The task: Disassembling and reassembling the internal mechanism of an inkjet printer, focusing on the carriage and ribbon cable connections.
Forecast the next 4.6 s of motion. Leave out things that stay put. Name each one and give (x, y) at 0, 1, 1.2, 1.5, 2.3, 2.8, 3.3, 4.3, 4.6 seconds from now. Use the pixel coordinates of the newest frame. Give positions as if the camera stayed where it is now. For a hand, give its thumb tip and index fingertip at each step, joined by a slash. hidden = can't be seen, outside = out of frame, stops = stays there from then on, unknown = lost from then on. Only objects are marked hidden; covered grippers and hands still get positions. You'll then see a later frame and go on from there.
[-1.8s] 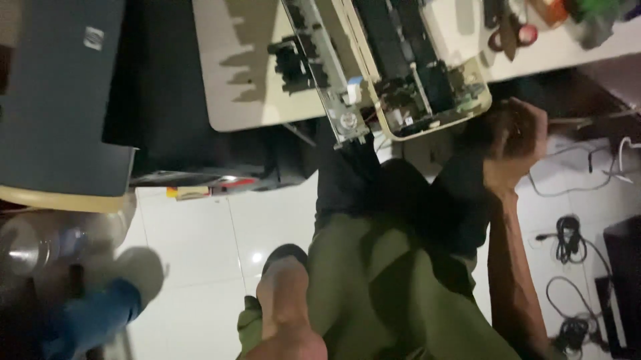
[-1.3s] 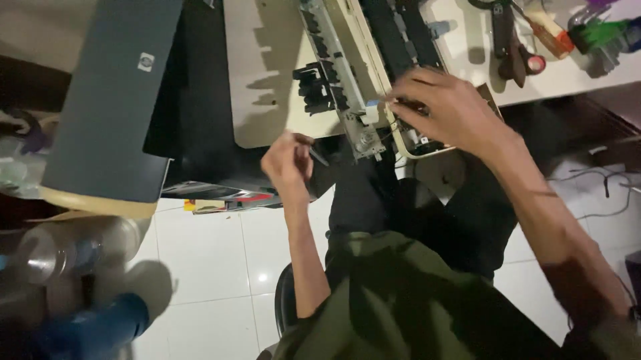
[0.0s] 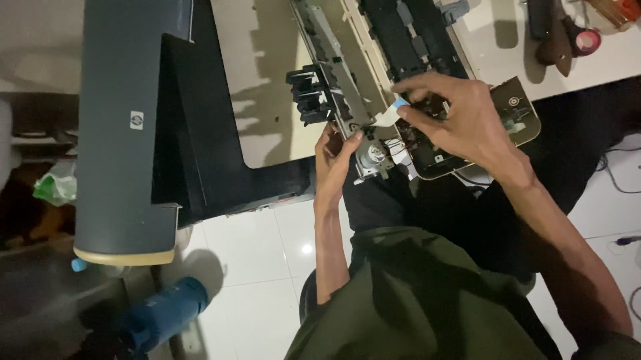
metal carriage rail assembly with black cartridge holder: (329, 80) (331, 76) (333, 79) (346, 80) (332, 90) (325, 91) (332, 89) (328, 88) (326, 88)
short white ribbon cable with blue tip: (391, 112) (385, 134) (392, 139) (399, 134) (382, 137) stops
left hand: (359, 133)/(352, 133) (361, 143)/(354, 145) (370, 147)/(355, 128) (379, 150)/(365, 128) (359, 149)/(346, 130) (353, 153)/(327, 141) stops
right hand: (400, 112)/(396, 98) (412, 129)/(406, 119) (420, 132)/(418, 122) (437, 123)/(440, 120) (542, 140)/(544, 134) (526, 154)/(552, 135) (519, 152)/(545, 133) (513, 151)/(541, 134) (513, 151)/(541, 132)

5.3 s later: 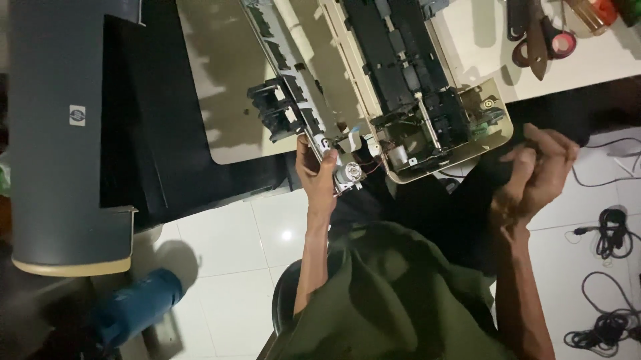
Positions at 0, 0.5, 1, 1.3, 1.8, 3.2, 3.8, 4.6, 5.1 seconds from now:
metal carriage rail assembly with black cartridge holder: (292, 82) (303, 70) (330, 73) (346, 72) (373, 63) (379, 66) (388, 13) (386, 6) (396, 1)
short white ribbon cable with blue tip: (354, 139) (354, 139) (372, 127) (372, 111) hidden hidden hidden hidden hidden
left hand: (331, 149)/(319, 134) (346, 157)/(329, 163) (355, 142)/(338, 120) (365, 145)/(352, 126) (388, 145)/(359, 113) (383, 114)/(356, 85) (383, 115)/(348, 88) (384, 114)/(352, 88) (390, 119)/(359, 78)
right hand: (525, 154)/(522, 137) (397, 167)/(396, 134) (402, 139)/(399, 142) (406, 129)/(396, 125) (410, 132)/(401, 120) (402, 120)/(409, 118) (559, 58)/(569, 46) (466, 69)/(476, 54) (377, 31)/(414, 17)

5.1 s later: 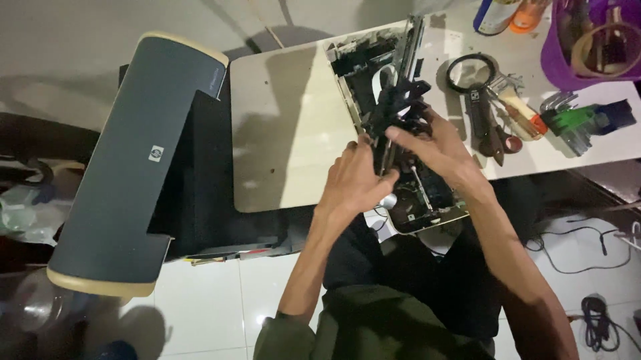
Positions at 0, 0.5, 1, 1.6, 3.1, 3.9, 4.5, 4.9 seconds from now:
metal carriage rail assembly with black cartridge holder: (399, 102) (406, 109) (406, 133) (427, 140) (383, 127) (352, 127) (356, 130) (359, 129)
beige printer base with black rollers: (399, 135) (399, 135) (399, 135) (399, 135) (399, 156) (348, 153) (353, 149) (353, 149)
left hand: (394, 176)/(370, 148) (409, 166)/(371, 145) (364, 95)/(354, 83) (360, 88)/(376, 74) (314, 93)/(353, 81) (279, 107)/(314, 87) (286, 113)/(281, 113) (283, 114)/(281, 120)
right hand: (388, 116)/(409, 113) (389, 140)/(401, 119) (412, 150)/(412, 122) (435, 141)/(431, 137) (437, 211)/(483, 179) (451, 175)/(456, 165) (428, 192)/(431, 184) (422, 183)/(427, 174)

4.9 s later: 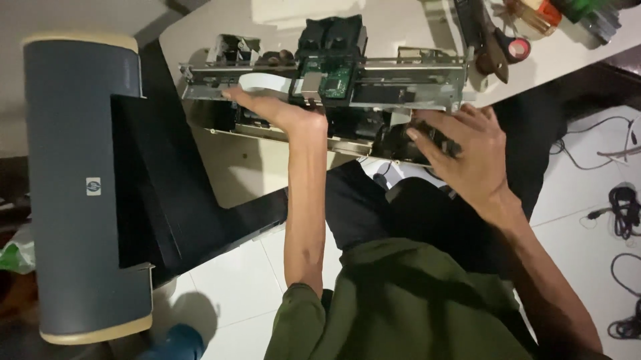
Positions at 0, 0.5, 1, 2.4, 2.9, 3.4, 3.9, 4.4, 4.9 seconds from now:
metal carriage rail assembly with black cartridge holder: (325, 82) (323, 86) (323, 74) (317, 71) (321, 64) (321, 56) (326, 55) (332, 49) (338, 46)
short white ribbon cable with blue tip: (401, 117) (399, 111) (397, 105) (382, 120) (389, 103) (394, 89) (401, 86) stops
left hand: (223, 94)/(233, 95) (225, 91)/(239, 88) (233, 68)/(250, 72) (278, 72)/(270, 72) (279, 56)/(289, 49) (281, 38)/(280, 45) (283, 36)/(267, 45) (287, 34)/(274, 41) (382, 77)/(383, 79)
right hand: (413, 134)/(417, 122) (434, 116)/(406, 102) (420, 109)/(401, 104) (415, 135)/(381, 122) (405, 133)/(385, 118) (401, 121)/(391, 113) (407, 118)/(392, 102) (402, 104)/(397, 105) (397, 110)/(390, 111)

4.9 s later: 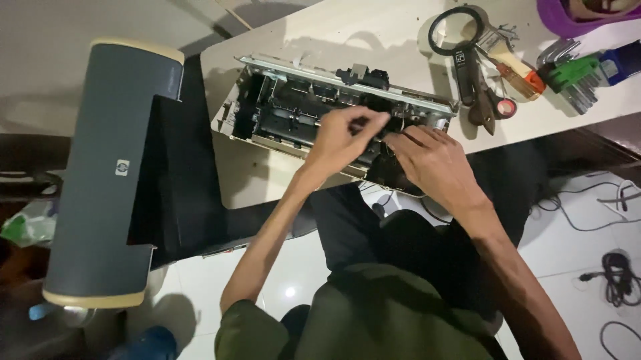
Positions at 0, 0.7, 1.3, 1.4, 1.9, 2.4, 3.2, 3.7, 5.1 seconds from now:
metal carriage rail assembly with black cartridge holder: (351, 86) (335, 84) (334, 77) (334, 74) (341, 69) (327, 82) (333, 90) (335, 93) (336, 114)
short white ribbon cable with blue tip: (401, 122) (397, 115) (397, 106) (393, 105) (390, 106) (391, 119) (393, 139) (400, 143) (394, 154)
left hand: (384, 116)/(386, 118) (398, 125)/(398, 129) (390, 117)/(394, 113) (386, 114)/(390, 110) (382, 117)/(392, 112) (389, 136)/(386, 135) (373, 146)/(377, 152) (383, 154)/(384, 157) (377, 165)/(384, 162)
right hand: (394, 145)/(389, 145) (428, 119)/(438, 93) (429, 103)/(432, 93) (431, 102)/(432, 89) (418, 101)/(422, 88) (390, 117)/(406, 80) (391, 119)/(408, 97) (390, 123)/(404, 93) (385, 135)/(392, 100)

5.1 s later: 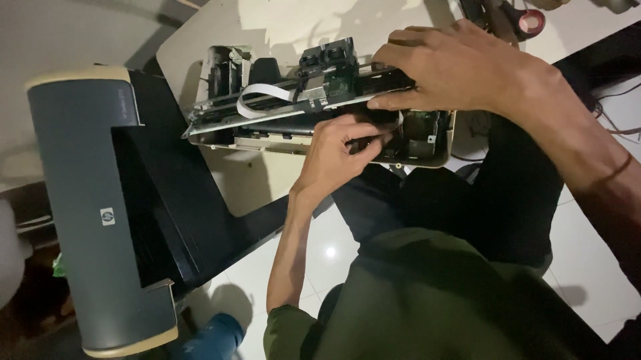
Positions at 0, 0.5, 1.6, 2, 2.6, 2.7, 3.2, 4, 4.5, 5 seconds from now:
metal carriage rail assembly with black cartridge holder: (316, 95) (315, 94) (300, 95) (300, 95) (309, 98) (307, 98) (302, 104) (324, 98) (321, 103) (301, 98)
short white ribbon cable with blue tip: (399, 122) (396, 119) (391, 106) (391, 108) (394, 112) (399, 113) (394, 121) (385, 133) (384, 133) (394, 126)
left hand: (380, 140)/(388, 134) (380, 142)/(385, 136) (372, 149)/(379, 137) (354, 116)/(323, 18) (340, 116)/(340, 27) (341, 118)/(344, 30) (344, 118)/(354, 57) (343, 127)/(339, 64) (341, 130)/(340, 66) (330, 127)/(321, 65)
right hand: (382, 102)/(381, 54) (379, 111)/(377, 47) (400, 128)/(394, 131) (402, 137)/(387, 125) (440, 130)/(394, 125) (465, 142)/(396, 125) (438, 156)/(397, 137) (412, 142)/(396, 137) (413, 147)/(390, 139) (418, 150)/(429, 135)

